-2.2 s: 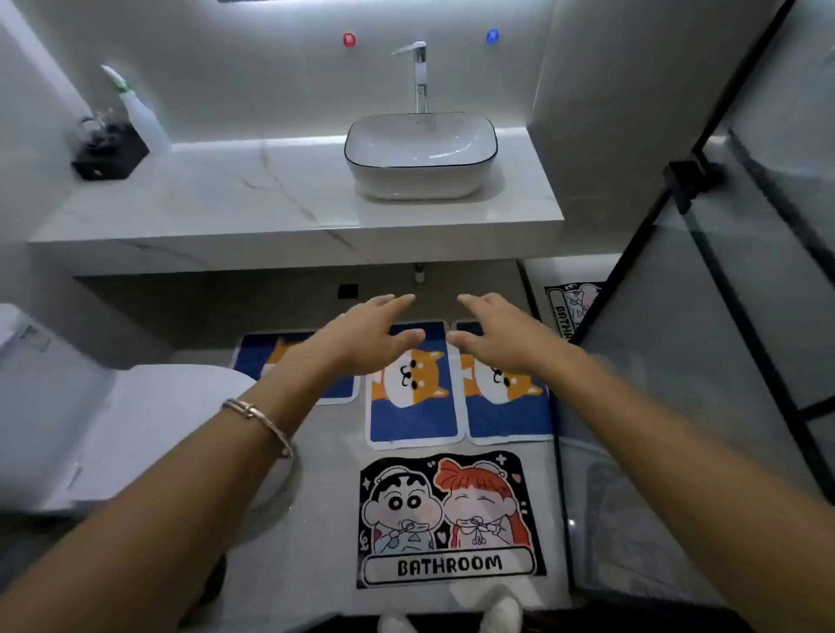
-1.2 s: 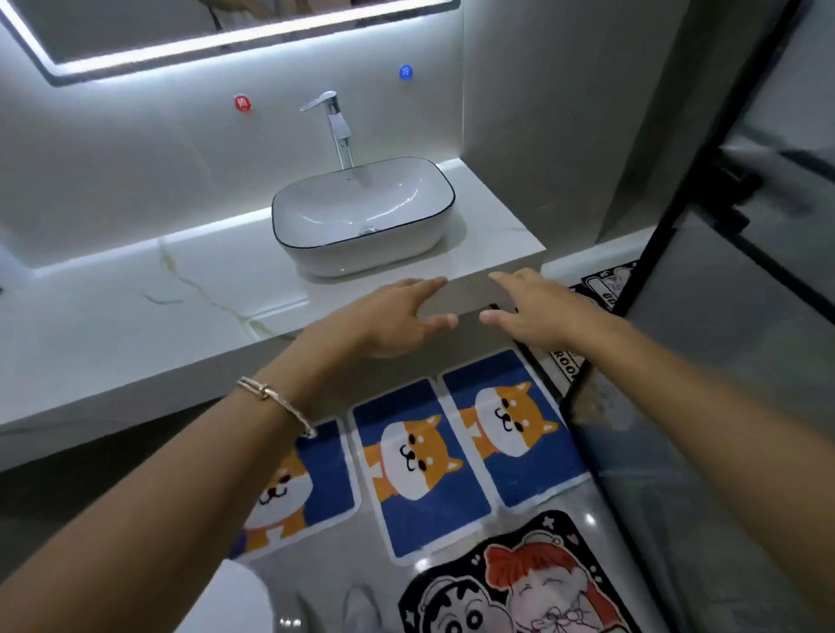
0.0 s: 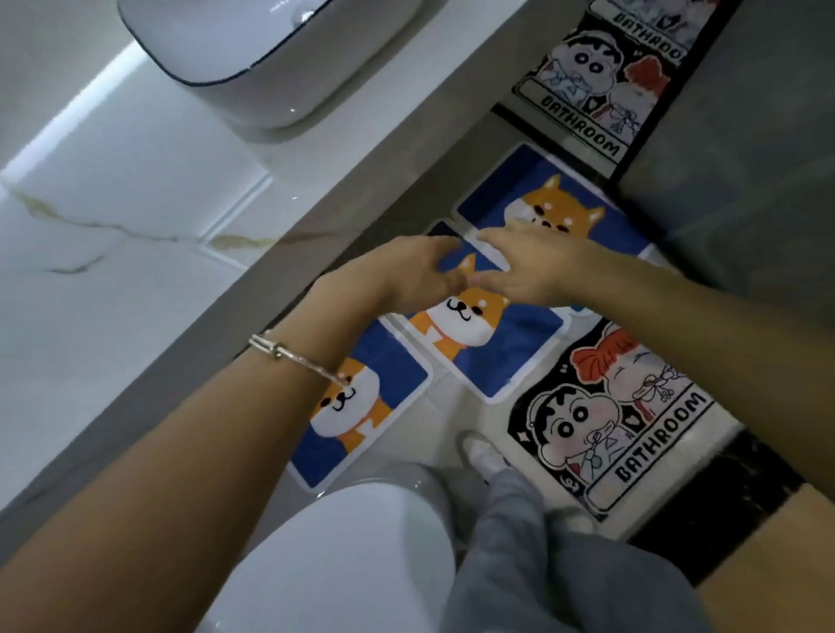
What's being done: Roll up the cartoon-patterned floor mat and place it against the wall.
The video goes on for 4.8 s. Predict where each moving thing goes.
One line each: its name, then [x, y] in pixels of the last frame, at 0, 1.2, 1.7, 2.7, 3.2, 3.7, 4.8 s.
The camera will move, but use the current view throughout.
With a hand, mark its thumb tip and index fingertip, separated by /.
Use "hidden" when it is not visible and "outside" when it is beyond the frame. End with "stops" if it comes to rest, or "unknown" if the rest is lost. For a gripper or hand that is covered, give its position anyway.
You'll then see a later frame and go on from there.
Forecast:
black cartoon BATHROOM floor mat: [616, 411] [616, 411] [616, 411] [584, 382] [519, 348] [494, 357] [467, 313]
left hand: [481, 270]/[463, 235] [534, 354]/[529, 336] [541, 379]/[537, 365] [529, 348]/[526, 356] [443, 352]/[440, 358] [428, 368]/[424, 373] [450, 343]/[456, 335]
right hand: [465, 271]/[476, 223] [541, 353]/[546, 328] [552, 378]/[557, 356] [538, 347]/[538, 335] [514, 337]/[523, 322] [548, 340]/[553, 335] [477, 338]/[475, 316]

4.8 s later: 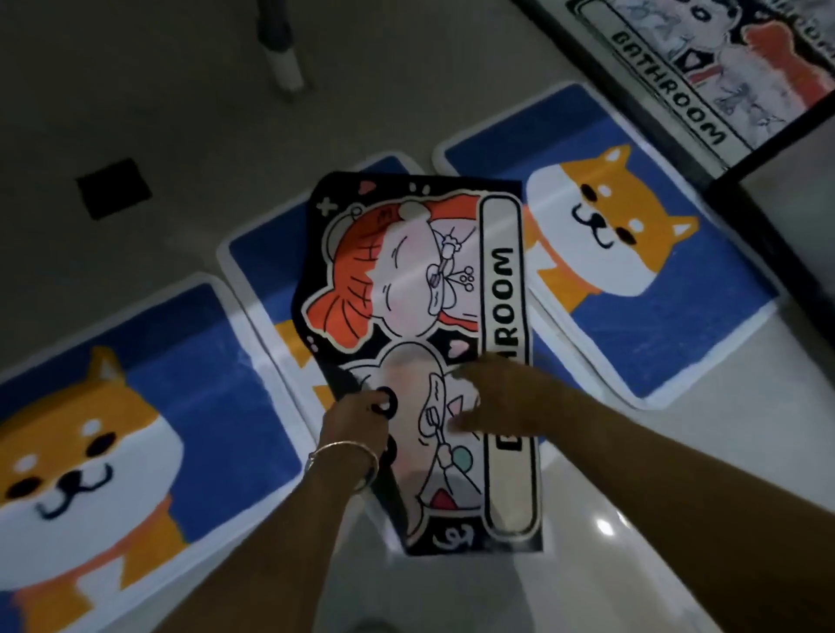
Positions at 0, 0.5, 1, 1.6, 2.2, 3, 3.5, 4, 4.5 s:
black cartoon BATHROOM floor mat: [424, 350] [442, 302] [426, 322] [442, 359] [429, 361] [429, 360] [442, 364] [440, 360] [436, 361]
left hand: [368, 415]/[387, 397] [314, 333]/[318, 333] [357, 489]/[345, 493] [449, 497]/[443, 482] [457, 492]/[445, 467] [456, 509]/[456, 482] [471, 492]/[473, 461] [468, 474]/[466, 447] [469, 479]/[468, 460]
right hand: [443, 424]/[446, 362] [447, 314]/[461, 315] [429, 434]/[410, 426] [480, 486]/[484, 490] [469, 491]/[459, 466] [515, 499]/[508, 479] [518, 477]/[507, 467] [512, 467]/[499, 446] [507, 470]/[496, 452]

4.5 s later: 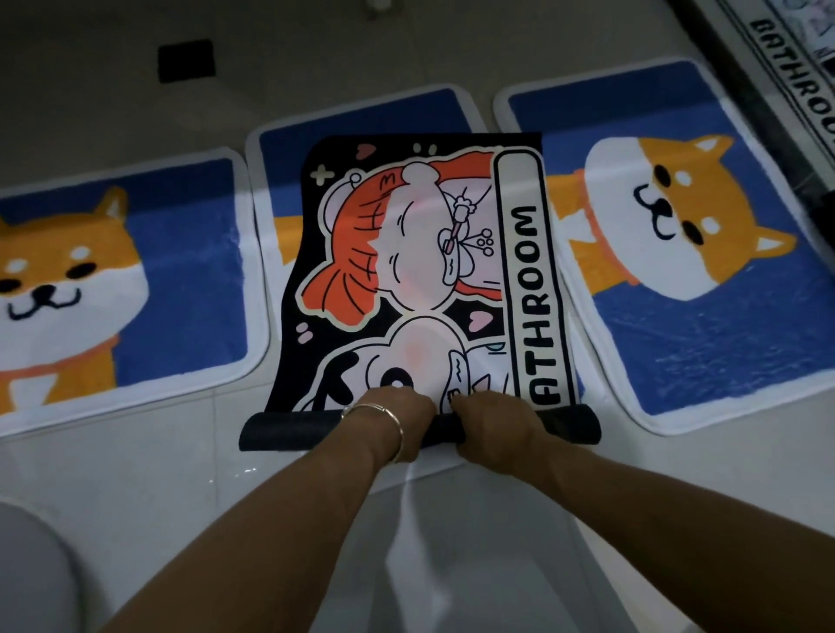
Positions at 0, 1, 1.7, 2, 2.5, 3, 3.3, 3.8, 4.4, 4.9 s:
black cartoon BATHROOM floor mat: [420, 294] [429, 298] [436, 303] [434, 302] [437, 305] [430, 305] [430, 304] [431, 317] [440, 322] [438, 321]
left hand: [409, 426]/[419, 410] [425, 421]/[433, 395] [439, 416]/[447, 387] [433, 411]/[448, 382] [434, 407]/[446, 379] [430, 408]/[437, 386] [427, 400]/[436, 375] [435, 419]/[443, 392] [444, 406]/[451, 368] [441, 397]/[451, 367]
right hand: [455, 432]/[452, 412] [462, 423]/[456, 403] [471, 423]/[466, 408] [465, 417]/[462, 400] [465, 417]/[460, 397] [473, 412]/[463, 385] [482, 414]/[472, 392] [476, 419]/[467, 394] [478, 418]/[473, 393] [478, 406]/[471, 378]

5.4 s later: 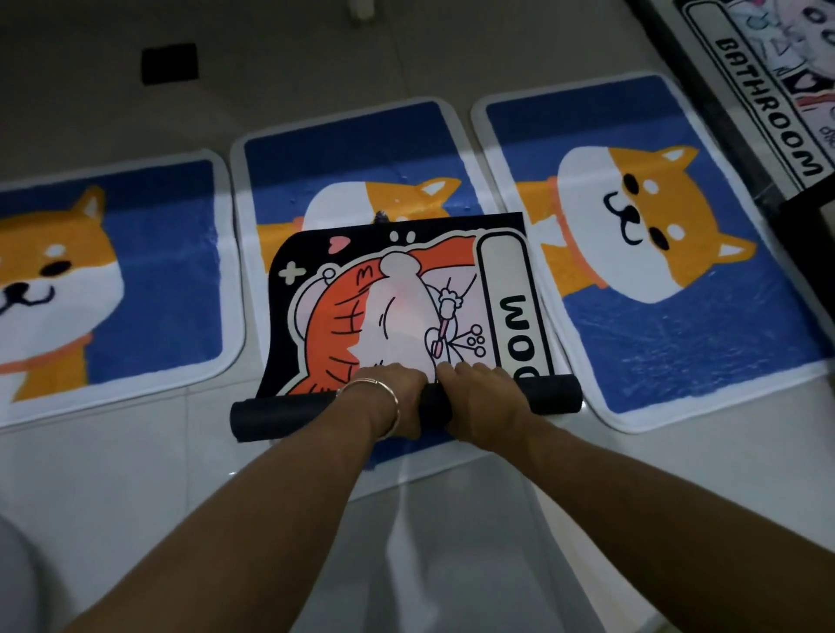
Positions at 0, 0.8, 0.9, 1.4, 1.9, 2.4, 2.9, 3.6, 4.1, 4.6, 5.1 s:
black cartoon BATHROOM floor mat: [402, 333] [406, 337] [414, 338] [409, 342] [401, 356] [405, 372] [406, 372] [409, 378] [403, 389] [406, 391] [406, 395]
left hand: [415, 418]/[418, 390] [414, 408]/[417, 372] [415, 400]/[425, 362] [404, 401]/[413, 364] [402, 423]/[408, 383] [399, 416]/[413, 372] [405, 404]/[413, 364] [404, 405]/[421, 356] [398, 402]/[416, 350] [399, 396]/[418, 353] [404, 407]/[413, 366]
right hand: [446, 407]/[440, 376] [444, 405]/[438, 371] [447, 410]/[440, 379] [438, 403]/[433, 374] [431, 420]/[429, 387] [425, 432]/[420, 401] [425, 430]/[418, 399] [421, 421]/[416, 385] [426, 432]/[420, 394] [425, 428]/[416, 386] [423, 434]/[415, 401]

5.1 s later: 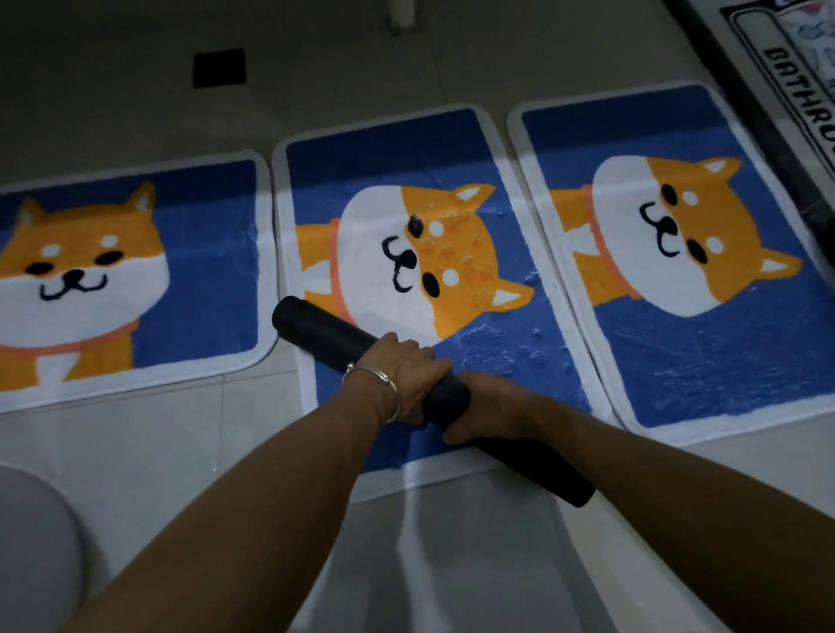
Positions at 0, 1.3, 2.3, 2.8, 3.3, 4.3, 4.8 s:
black cartoon BATHROOM floor mat: [433, 395] [442, 349] [366, 257] [378, 168] [447, 305] [366, 225] [396, 110]
left hand: [430, 407]/[440, 367] [421, 366]/[435, 332] [377, 214]/[320, 185] [410, 183]/[384, 165] [457, 193]/[471, 230] [384, 187]/[333, 173] [407, 65]/[375, 81]
right hand: [448, 435]/[441, 402] [439, 388]/[437, 374] [344, 288]/[352, 271] [388, 279]/[401, 252] [463, 206]/[457, 193] [364, 272]/[367, 233] [383, 135]/[430, 85]

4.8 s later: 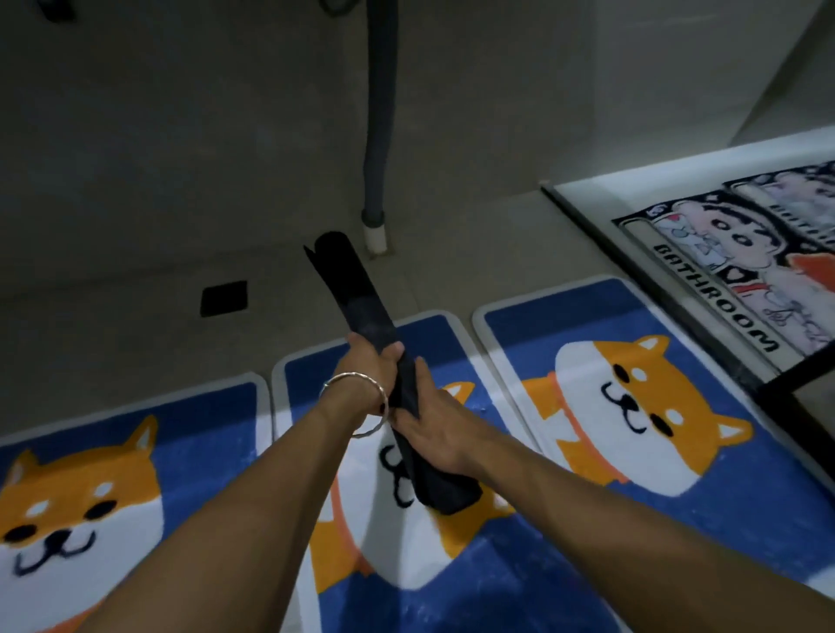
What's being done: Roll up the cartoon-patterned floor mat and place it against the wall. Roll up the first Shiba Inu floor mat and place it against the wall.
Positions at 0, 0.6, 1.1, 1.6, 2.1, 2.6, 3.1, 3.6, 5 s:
black cartoon BATHROOM floor mat: [391, 372] [549, 323] [637, 301] [628, 297] [587, 250] [586, 240] [582, 232] stops
left hand: [398, 340]/[370, 343] [545, 290]/[521, 312] [639, 301]/[613, 293] [582, 310]/[571, 287] [572, 303]/[568, 277] [568, 311]/[562, 288] stops
right hand: [385, 404]/[417, 350] [541, 339]/[563, 292] [634, 316]/[649, 283] [631, 317]/[642, 288] [590, 263]/[600, 242] [586, 252]/[596, 231] [585, 248]/[596, 225] [587, 248]/[597, 221] [564, 247]/[570, 224]

